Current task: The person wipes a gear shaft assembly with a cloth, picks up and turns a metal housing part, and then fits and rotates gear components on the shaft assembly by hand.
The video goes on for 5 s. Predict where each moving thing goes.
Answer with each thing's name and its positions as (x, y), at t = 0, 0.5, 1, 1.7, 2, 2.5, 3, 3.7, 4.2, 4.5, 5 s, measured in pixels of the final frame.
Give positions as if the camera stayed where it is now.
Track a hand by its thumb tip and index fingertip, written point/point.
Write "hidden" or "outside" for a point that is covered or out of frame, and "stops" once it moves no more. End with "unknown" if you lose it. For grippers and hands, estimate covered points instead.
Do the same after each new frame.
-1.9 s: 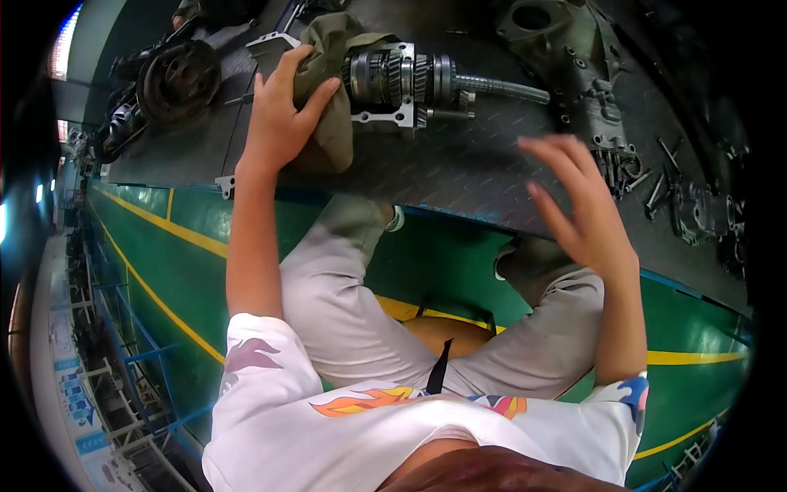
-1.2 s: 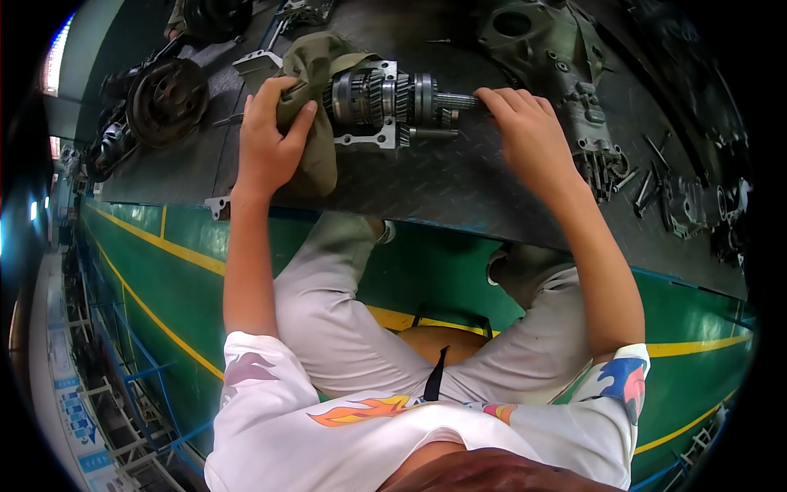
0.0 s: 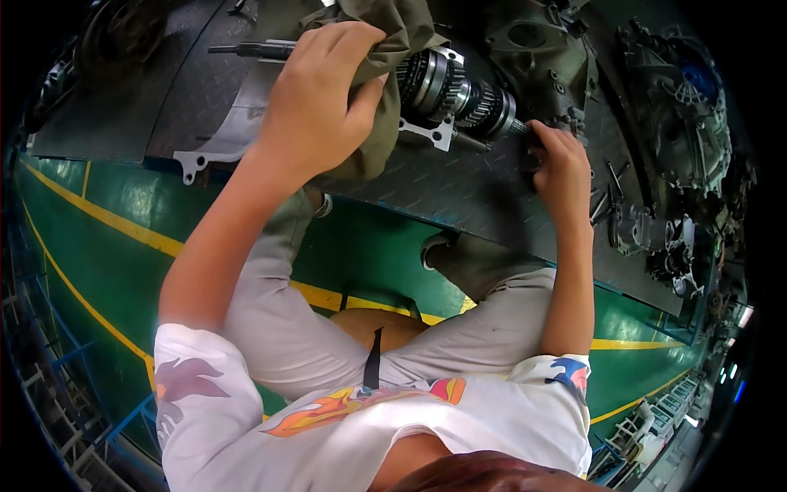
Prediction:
olive green cloth: (384, 76) (394, 51) (449, 91) (353, 71) (441, 69) (450, 55) (442, 37) (439, 68) (432, 47) (431, 64) (427, 57)
steel gear shaft assembly: (453, 93) (441, 81) (450, 96) (442, 83) (461, 89) (446, 87) (441, 85) (440, 90) (431, 95) (435, 92) (431, 105)
left hand: (380, 71)/(383, 34) outside (446, 86)/(467, 58) (267, 65)/(338, 11) (444, 76)/(473, 25) (446, 80)/(455, 52) (444, 66)/(436, 45) (420, 80)/(439, 51) (424, 60)/(417, 46) (411, 86)/(420, 59) (428, 51)/(418, 43)
right hand: (548, 157)/(534, 124) (497, 114)/(495, 94) (501, 128)/(500, 104) (526, 139)/(527, 110) (526, 142)/(527, 113) (525, 133)/(525, 108) (529, 135)/(518, 111) (522, 136)/(522, 116) (518, 150)/(521, 133) (517, 140)/(526, 123) (517, 167)/(516, 161)

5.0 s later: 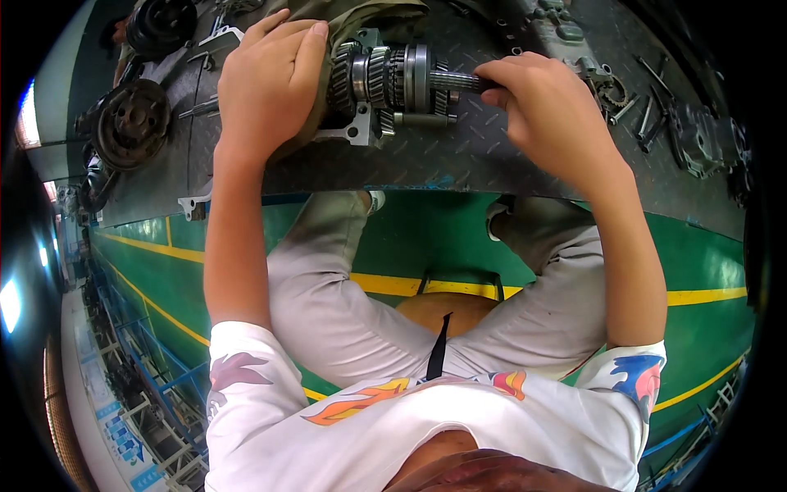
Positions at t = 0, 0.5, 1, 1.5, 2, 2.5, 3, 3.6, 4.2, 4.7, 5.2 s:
olive green cloth: (332, 37) (341, 54) (338, 54) (341, 64) (345, 74) (343, 80) (346, 75) (346, 87) (335, 66) (346, 59) (344, 59)
steel gear shaft assembly: (369, 75) (380, 62) (381, 67) (386, 61) (387, 62) stops
left hand: (319, 33)/(323, 29) (319, 76)/(327, 35) (319, 69)/(334, 38) (325, 42)/(335, 17) (326, 73)/(336, 37) (323, 53)/(333, 25) (325, 56)/(334, 27) (349, 57)/(345, 29) (353, 61)/(350, 28) stops
right hand: (502, 98)/(496, 91) (497, 84)/(494, 65) (495, 85)/(484, 60) (501, 85)/(492, 64) (499, 75)/(493, 59) (498, 79)/(485, 60) (496, 79)/(484, 58) (492, 79)/(481, 55) (506, 80)/(482, 53) (510, 74)/(476, 47) (506, 79)/(475, 45)

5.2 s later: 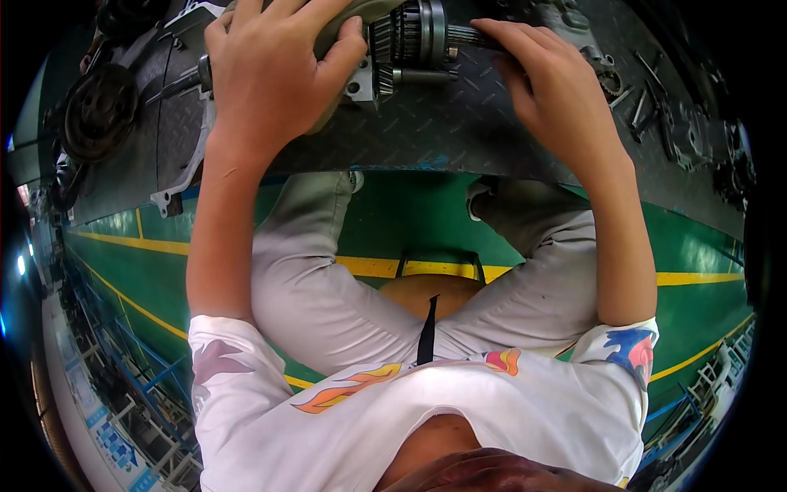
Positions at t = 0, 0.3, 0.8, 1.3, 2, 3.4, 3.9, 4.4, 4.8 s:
olive green cloth: (338, 27) (346, 22) (330, 21) (324, 5) (335, 20) (343, 31) (386, 1) outside outside
steel gear shaft assembly: (387, 34) (388, 34) (376, 30) (374, 29) (381, 29) (383, 36) (408, 34) (416, 24) (371, 11)
left hand: (348, 32)/outside (350, 24)/outside (342, 16)/outside (342, 18)/outside (349, 18)/outside (355, 23)/outside (364, 20)/outside (370, 14)/outside outside
right hand: (509, 60)/(480, 22) (506, 63)/(482, 20) (508, 74)/(487, 32) (510, 80)/(489, 36) (439, 64)/outside (442, 60)/(426, 4) (455, 49)/(440, 5) (490, 36)/(487, 21) (488, 33)/(484, 16)

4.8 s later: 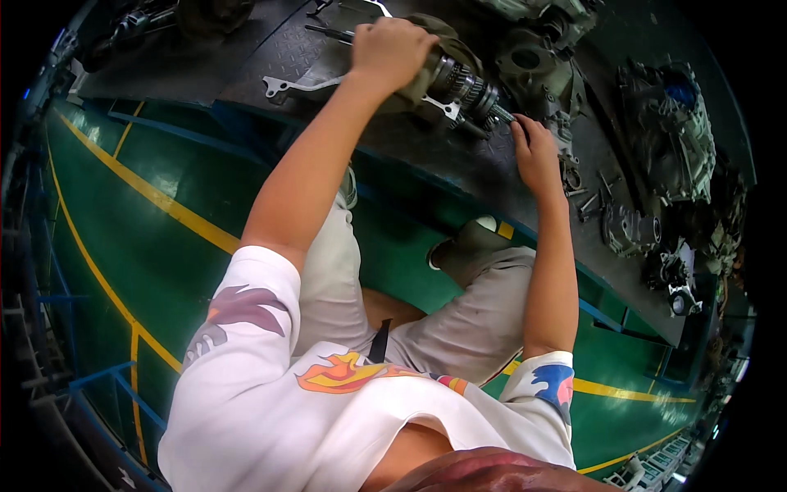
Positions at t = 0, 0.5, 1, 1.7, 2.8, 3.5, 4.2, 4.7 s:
olive green cloth: (430, 52) (391, 44) (412, 38) (509, 82) (496, 66) stops
steel gear shaft assembly: (455, 82) (443, 82) (446, 84) (439, 77) (457, 85) stops
left hand: (433, 41)/(423, 39) (399, 33)/(392, 30) (427, 51)/(427, 49) (539, 136)/(539, 132) (468, 256)/(491, 233) (427, 223)/(441, 198) (419, 216)/(437, 197) (423, 217)/(437, 199)
right hand: (514, 126)/(515, 117) (482, 120)/(491, 106) (478, 115)/(491, 102) (499, 149)/(513, 129) (365, 213)/(353, 200) (534, 202)/(544, 191) (548, 203)/(561, 194) (618, 253)/(639, 248)

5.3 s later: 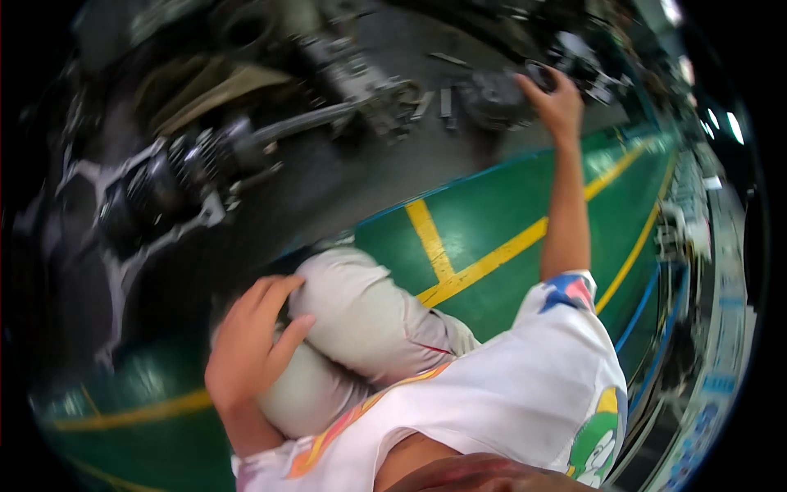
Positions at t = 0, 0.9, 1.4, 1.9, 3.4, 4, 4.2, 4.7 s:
aluminium housing cover with cylindrical neck: (502, 96) (507, 97) (504, 103) (522, 118) (513, 107) (513, 94) (515, 98) (506, 112)
left hand: (311, 320)/(299, 281) (310, 322)/(301, 283) (306, 317)/(299, 279) (304, 316)/(300, 280) (301, 319)/(295, 281) (300, 325)/(289, 288) (302, 322)/(292, 285) (306, 305)/(295, 272)
right hand: (522, 78)/(550, 66) (523, 78)/(554, 72) (515, 89)/(552, 83) (514, 125)/(564, 123) (528, 82)/(556, 89) (526, 71)/(557, 72) (528, 84)/(554, 74) (523, 98)/(545, 85)

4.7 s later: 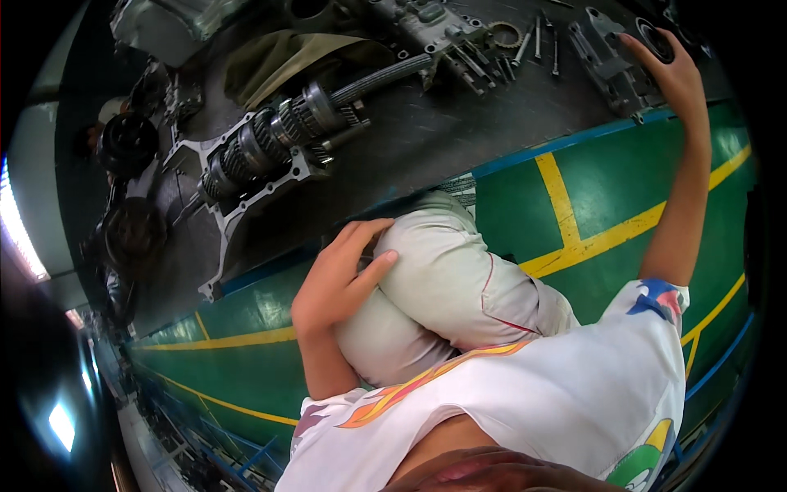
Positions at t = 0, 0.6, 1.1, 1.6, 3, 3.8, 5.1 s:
aluminium housing cover with cylindrical neck: (615, 59) (656, 37) (646, 17) (608, 32) (532, 98) (519, 93) (519, 94)
left hand: (394, 258)/(389, 224) (407, 255)/(401, 221) (400, 264)/(394, 228) (403, 265)/(396, 229) (397, 274)/(393, 235) (403, 268)/(397, 230) (404, 276)/(399, 237)

